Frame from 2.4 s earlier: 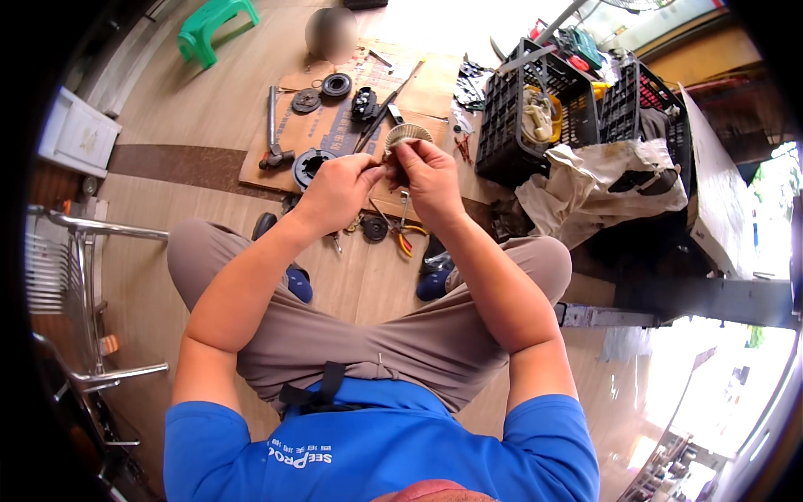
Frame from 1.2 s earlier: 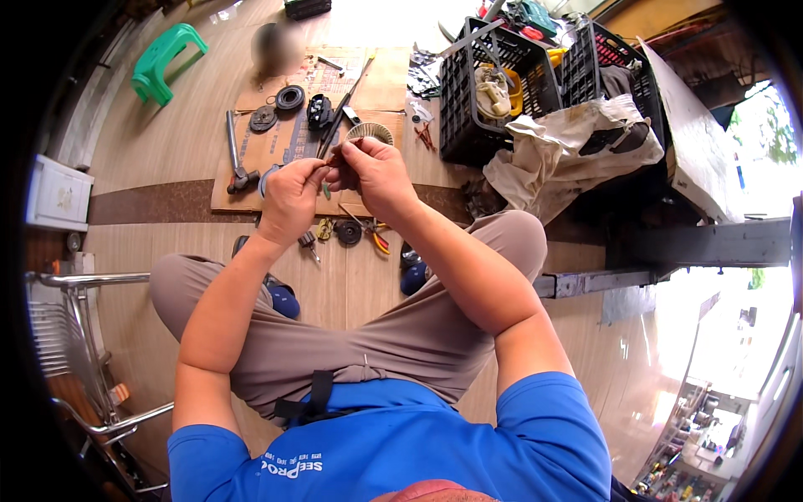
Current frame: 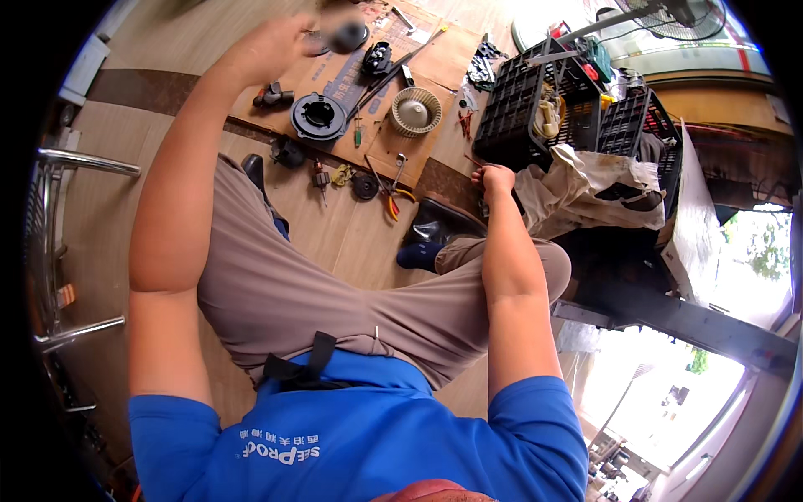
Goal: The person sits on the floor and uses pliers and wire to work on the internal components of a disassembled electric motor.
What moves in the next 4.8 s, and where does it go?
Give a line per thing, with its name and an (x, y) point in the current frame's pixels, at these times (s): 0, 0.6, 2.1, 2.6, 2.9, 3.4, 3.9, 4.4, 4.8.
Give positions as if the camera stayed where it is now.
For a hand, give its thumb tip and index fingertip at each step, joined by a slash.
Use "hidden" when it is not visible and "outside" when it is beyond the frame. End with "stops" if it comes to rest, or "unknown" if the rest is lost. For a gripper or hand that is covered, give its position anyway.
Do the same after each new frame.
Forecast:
motor armature with copper windings: (320, 179) (320, 179) (320, 179) (320, 179) (320, 179) (321, 178) (347, 108) (391, 125) (393, 120)
left hand: (317, 33)/(321, 13) (286, 66)/(291, 51) (316, 84)/(309, 63) (317, 76)/(312, 57) (322, 67)/(324, 58) (324, 68)/(318, 51) (329, 59)/(326, 59) (371, 91)/(390, 130) (374, 101)/(396, 121)
right hand: (483, 165)/(481, 161) (463, 163)/(460, 160) (391, 197)/(397, 195) (340, 202)/(350, 194) (319, 190)/(337, 184) (318, 181)/(324, 179) (376, 102)/(344, 110) (419, 119)/(380, 123) (415, 125)/(386, 125)

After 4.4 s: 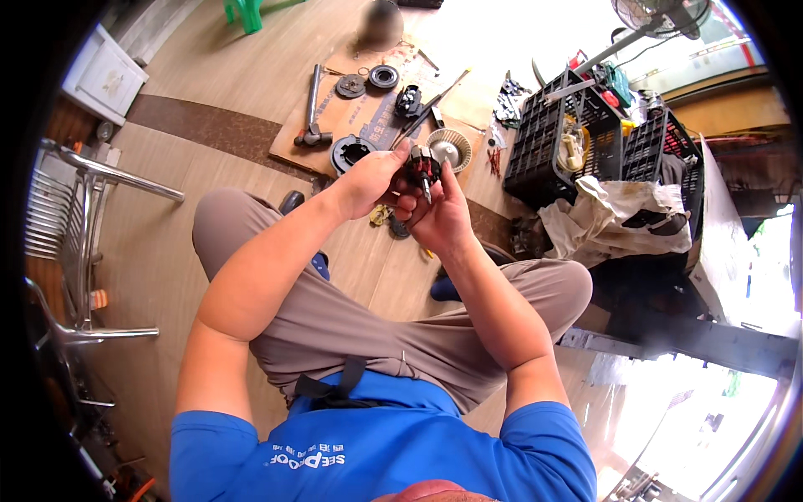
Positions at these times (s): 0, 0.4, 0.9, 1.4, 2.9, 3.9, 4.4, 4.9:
motor armature with copper windings: (422, 168) (425, 163) (428, 160) (408, 160) (386, 148) (419, 188) (412, 180) (396, 158)
yellow-handled pliers: (428, 252) (428, 252) (428, 252) (428, 252) (442, 223) (472, 197) (461, 202) (457, 201)
left hand: (404, 137)/(422, 172) (407, 145)/(427, 163) (419, 177)/(424, 149) (414, 180)/(409, 147) (404, 169)/(386, 144) (400, 218)/(400, 177) (398, 202)/(393, 167) (357, 145)/(384, 150)
right hand: (447, 161)/(413, 165) (445, 166)/(418, 167) (441, 167)/(418, 164) (430, 167)/(410, 173) (437, 228)/(444, 230) (446, 191)/(443, 187) (433, 206)/(433, 199) (432, 206)/(430, 201)

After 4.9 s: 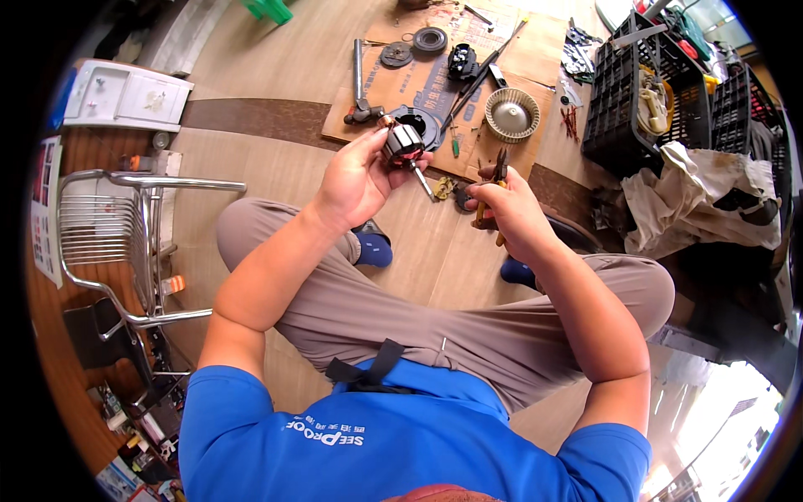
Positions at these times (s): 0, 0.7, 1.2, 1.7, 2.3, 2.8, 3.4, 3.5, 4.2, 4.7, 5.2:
motor armature with copper windings: (403, 142) (388, 140) (381, 137) (395, 146) (425, 165) (430, 167) (431, 171) (434, 171) stops
yellow-handled pliers: (494, 186) (487, 194) (485, 194) (470, 196) (469, 172) (472, 186) (475, 187) (478, 186) (498, 186) stops
left hand: (375, 127)/(410, 127) (358, 117)/(400, 131) (358, 119)/(396, 133) (369, 123)/(406, 135) (417, 144)/(423, 140) (418, 165)/(429, 145) (422, 181)/(428, 143) (423, 183)/(429, 145) (407, 165)/(432, 142) (404, 159)/(434, 140) (412, 163)/(437, 144)
right hand: (476, 187)/(478, 179) (469, 189)/(472, 185) (466, 190)/(469, 189) (449, 211)/(454, 207) (443, 185)/(454, 178) (442, 193)/(451, 170) (442, 199)/(451, 173) (443, 197)/(452, 175) (457, 193)/(459, 174) stops

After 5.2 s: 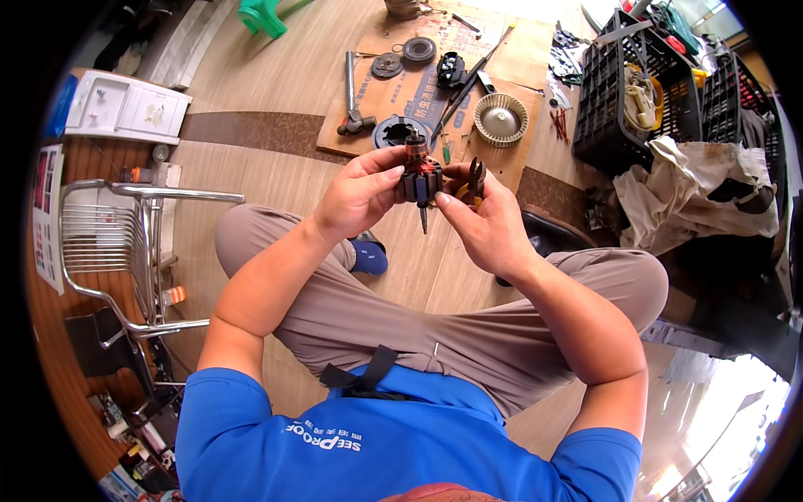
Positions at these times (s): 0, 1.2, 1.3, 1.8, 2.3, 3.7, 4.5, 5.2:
motor armature with copper windings: (420, 179) (422, 188) (422, 189) (414, 175) (413, 177) (422, 193) stops
yellow-handled pliers: (474, 184) (470, 187) (470, 187) (468, 186) (467, 190) (455, 198) (455, 195) (450, 192)
left hand: (396, 167)/(421, 149) (406, 189)/(424, 156) (406, 187)/(425, 157) (388, 151)/(421, 159) (386, 149)/(422, 160) (398, 162)/(435, 174) (402, 168)/(434, 175) (400, 162)/(431, 174)
right hand: (440, 199)/(445, 178) (444, 204)/(439, 190) (444, 204)/(440, 190) (458, 205)/(464, 180) (455, 216)/(453, 211) (457, 225)/(462, 224) (458, 217)/(463, 218) (449, 207)/(456, 210)

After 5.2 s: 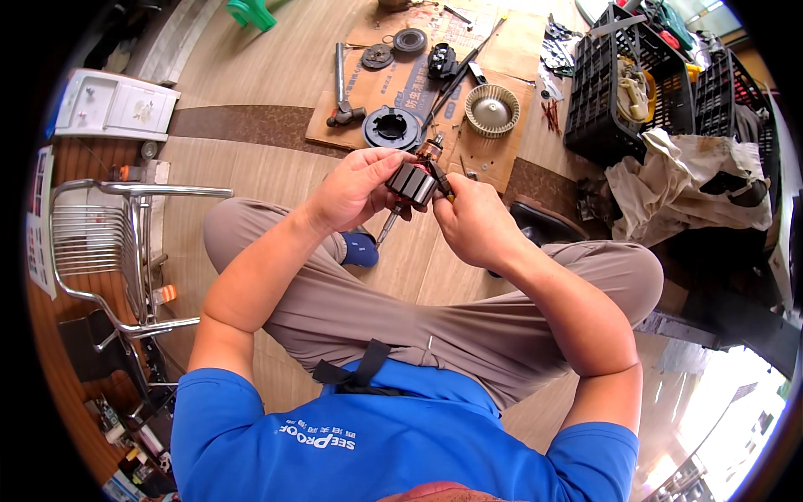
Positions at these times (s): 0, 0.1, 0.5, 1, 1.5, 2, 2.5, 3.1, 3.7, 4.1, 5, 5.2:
motor armature with copper windings: (412, 182) (411, 182) (413, 183) (417, 182) (409, 171) (398, 163) (350, 120) (342, 122) (374, 125) (379, 143) (406, 178) (405, 177)
yellow-handled pliers: (442, 182) (441, 181) (445, 182) (445, 183) (439, 183) (429, 194) (521, 166) (502, 198) hidden hidden (494, 208) (494, 208)
left hand: (391, 151)/(423, 163) (391, 151)/(421, 160) (397, 162)/(416, 157) (404, 171)/(419, 156) (413, 183)/(414, 143) (396, 158)/(399, 135) (339, 104)/(348, 97) (315, 114)/(341, 101) (337, 117)/(367, 95) (345, 132)/(384, 106) (382, 180)/(414, 141) (391, 189)/(415, 142)
right hand: (441, 197)/(449, 200) (441, 196)/(450, 199) (454, 197)/(461, 192) (455, 198)/(462, 193) (446, 196)/(458, 195) (447, 194)/(453, 192) (509, 180)/(520, 183) (484, 173)/(499, 165) (415, 142)/(409, 145) (417, 151)/(411, 154) (452, 153)/(450, 164) (452, 149)/(451, 159)

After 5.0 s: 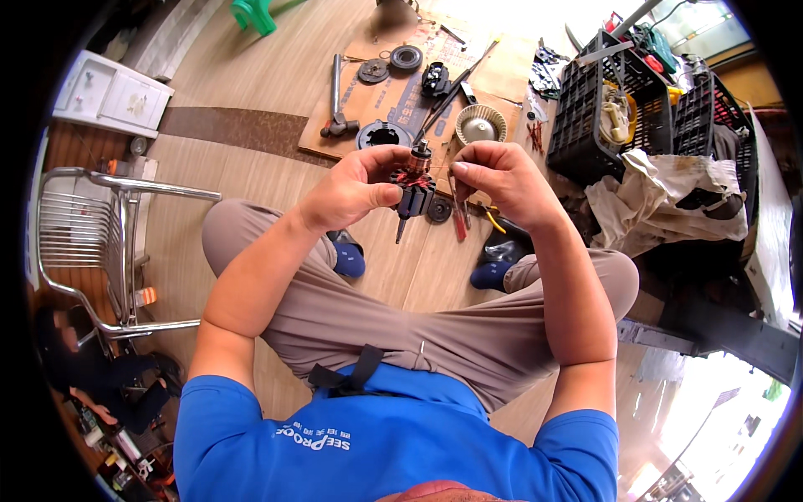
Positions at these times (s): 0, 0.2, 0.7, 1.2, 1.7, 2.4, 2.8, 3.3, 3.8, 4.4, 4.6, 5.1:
motor armature with copper windings: (412, 188) (410, 187) (407, 185) (407, 186) (408, 190) (412, 196) (408, 197) (399, 174) (394, 159) (400, 174) (396, 172) (400, 180)
left hand: (393, 188)/(418, 155) (399, 197)/(419, 156) (401, 192)/(416, 155) (403, 190)/(416, 154) (403, 189)/(419, 164) (414, 201)/(425, 173) (417, 200)/(422, 177) (403, 165)/(404, 151) (378, 146)/(398, 130) (404, 176)/(412, 155) (406, 177)/(411, 153) (409, 197)/(413, 166)
right hand: (454, 167)/(451, 178) (454, 164)/(452, 173) (457, 162)/(456, 175) (458, 163)/(457, 175) (452, 172)/(450, 180) (430, 190)/(434, 193) (427, 195)/(430, 189) (423, 188)/(435, 185) (467, 177)/(475, 178) (518, 137)/(528, 139) (521, 143)/(528, 141) (436, 194)/(433, 164)

